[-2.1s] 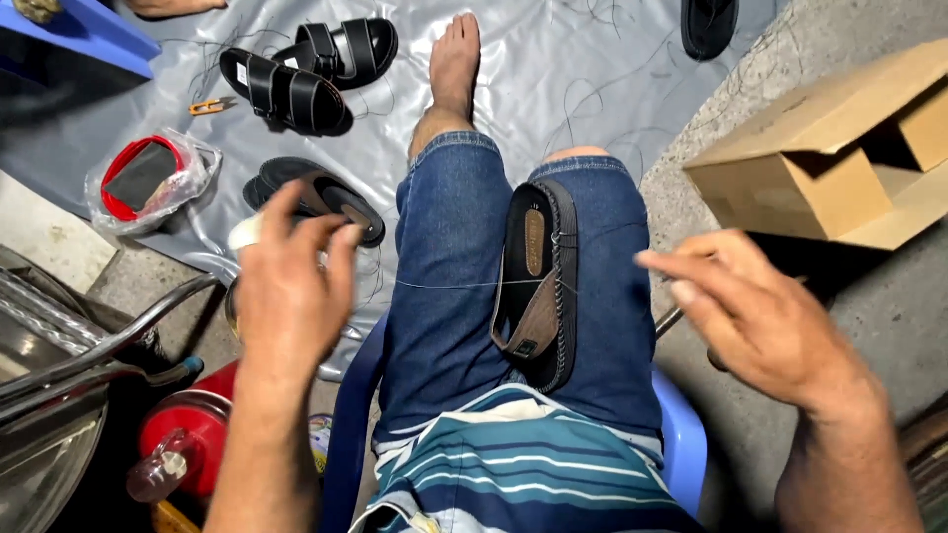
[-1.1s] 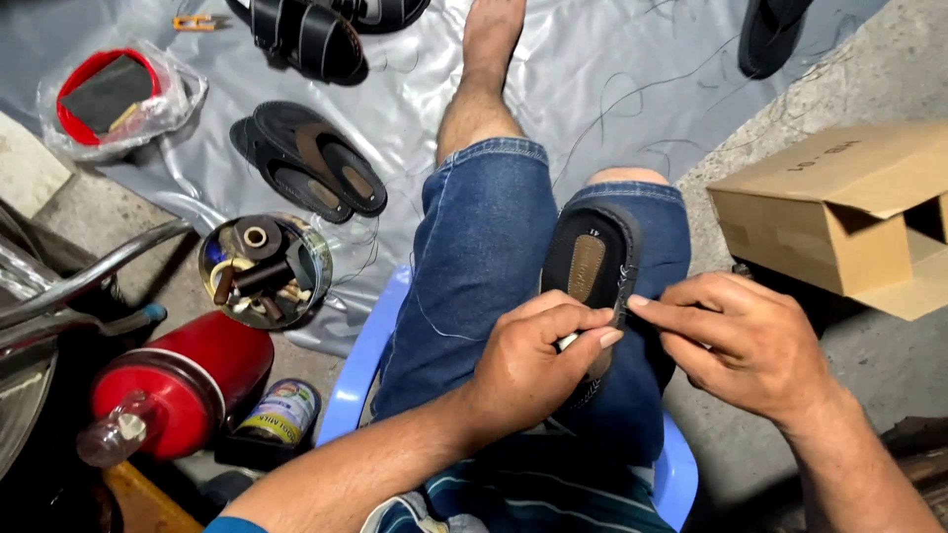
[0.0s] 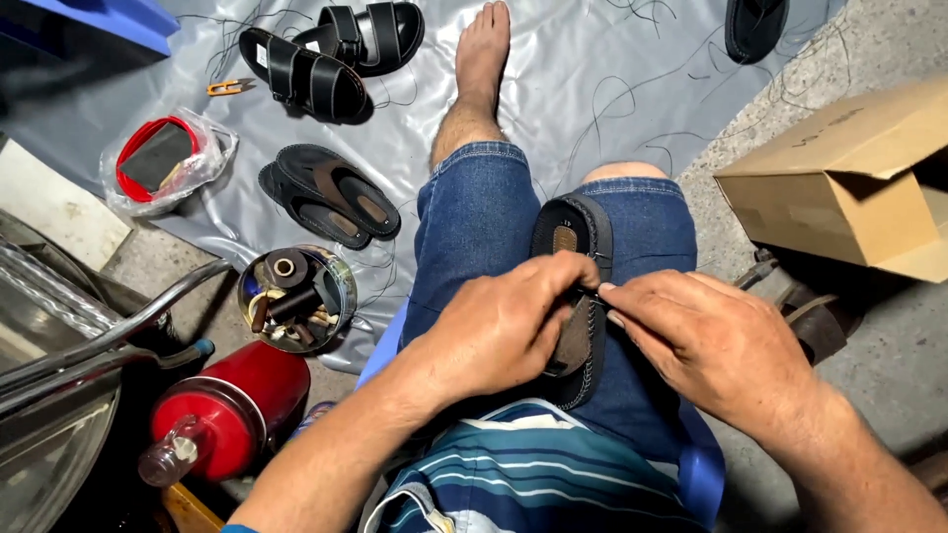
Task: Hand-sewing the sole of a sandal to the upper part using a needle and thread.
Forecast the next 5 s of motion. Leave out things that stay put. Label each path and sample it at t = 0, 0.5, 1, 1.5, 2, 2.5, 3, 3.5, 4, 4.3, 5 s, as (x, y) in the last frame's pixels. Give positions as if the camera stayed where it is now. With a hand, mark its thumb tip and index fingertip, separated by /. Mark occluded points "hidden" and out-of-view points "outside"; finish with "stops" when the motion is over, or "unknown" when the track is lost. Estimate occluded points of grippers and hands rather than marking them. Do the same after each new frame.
black sandal with brown strap: (573, 303) (578, 310) (579, 316) (576, 312) (576, 320) (571, 318) (568, 323) (567, 320) (574, 305) (574, 293) (561, 294)
brass-handled sewing awl: (630, 312) (656, 312) (683, 311) (648, 333) (695, 331) (673, 313) (697, 330) hidden hidden hidden hidden
thin sewing thread: (584, 308) (627, 314) (611, 302) (580, 306) (600, 328) (592, 309) (613, 312) (516, 296) (449, 302) (442, 295) (431, 297)
left hand: (560, 314)/(589, 277) (582, 311)/(612, 270) (600, 311)/(609, 297) (585, 343)/(593, 332) (543, 342)/(550, 301) (561, 361)/(569, 291) (563, 345)/(572, 278) (283, 265)/(279, 250) (589, 316)/(584, 297) (591, 303)/(594, 289) (571, 302)/(574, 293)
right hand: (619, 321)/(604, 292) (719, 335)/(661, 285) (623, 314)/(618, 285) (622, 340)/(623, 326) (661, 313)/(684, 275) (621, 300)/(611, 297) (637, 333)/(645, 331) (677, 337)/(635, 298) (662, 310)/(613, 285) (646, 309)/(615, 276) (609, 296)/(595, 276)

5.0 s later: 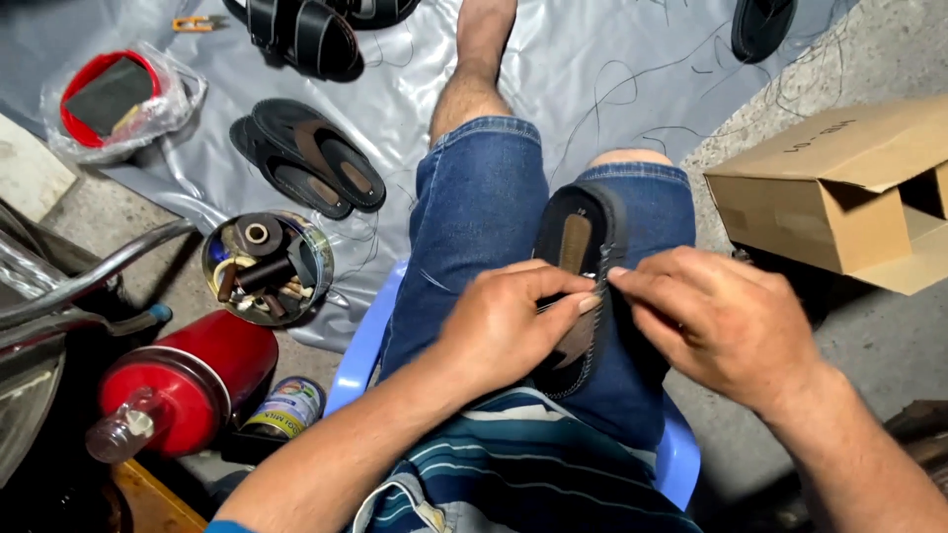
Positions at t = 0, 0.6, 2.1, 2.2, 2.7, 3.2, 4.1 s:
black sandal with brown strap: (575, 287) (590, 295) (577, 306) (577, 305) (576, 308) (575, 304) (584, 330)
brass-handled sewing awl: hidden hidden (726, 322) (710, 315) (659, 348) (609, 327) (670, 353)
thin sewing thread: (437, 281) (578, 288) (572, 289) (572, 288) (566, 293) (557, 303) (577, 298)
left hand: (587, 297)/(589, 287) (577, 283)/(589, 266) (557, 312)/(575, 278) (554, 314)/(573, 280) (551, 320)/(567, 271) (551, 334)/(563, 267) (541, 339)/(553, 334)
right hand: (628, 293)/(615, 271) (633, 319)/(619, 284) (651, 316)/(645, 306) (647, 318)/(643, 297) (615, 348)/(608, 342) (585, 326)/(571, 311) (637, 342)/(625, 329)

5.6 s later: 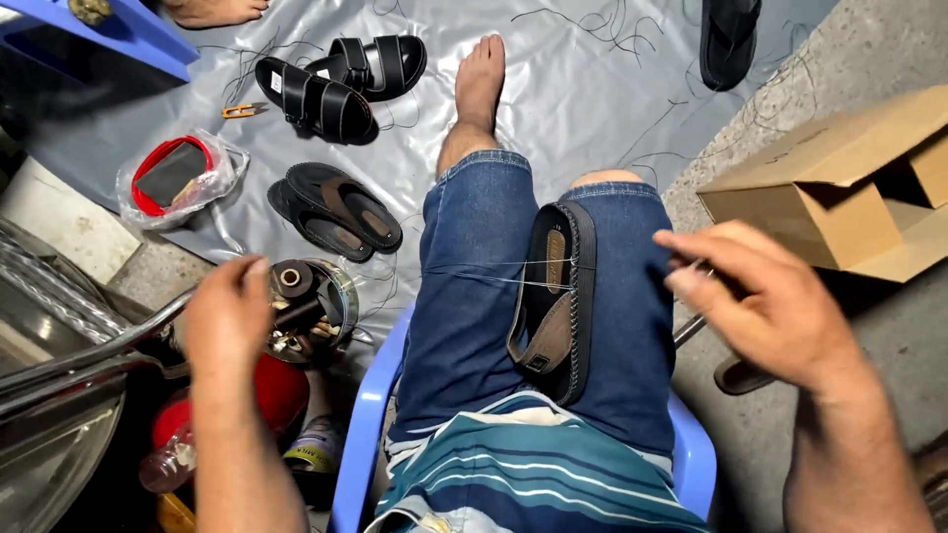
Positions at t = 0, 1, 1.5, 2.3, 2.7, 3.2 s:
black sandal with brown strap: (555, 302) (555, 302) (561, 297) (578, 266) (569, 259) (565, 286)
brass-handled sewing awl: (696, 268) (694, 272) (656, 291) (659, 260) (618, 260) (634, 280)
thin sewing thread: (496, 272) (498, 278) (523, 224) (523, 224) (523, 224) (538, 262)
left hand: (268, 267)/(265, 262) (234, 57)/(196, 30) (551, 305)/(554, 281) (586, 280)/(588, 267) (573, 279)/(574, 264) (529, 290)/(525, 287)
right hand: (685, 280)/(662, 241) (661, 274)/(648, 247) (637, 309)/(598, 278) (649, 286)/(607, 258) (628, 269)/(595, 251) (613, 281)/(589, 260)

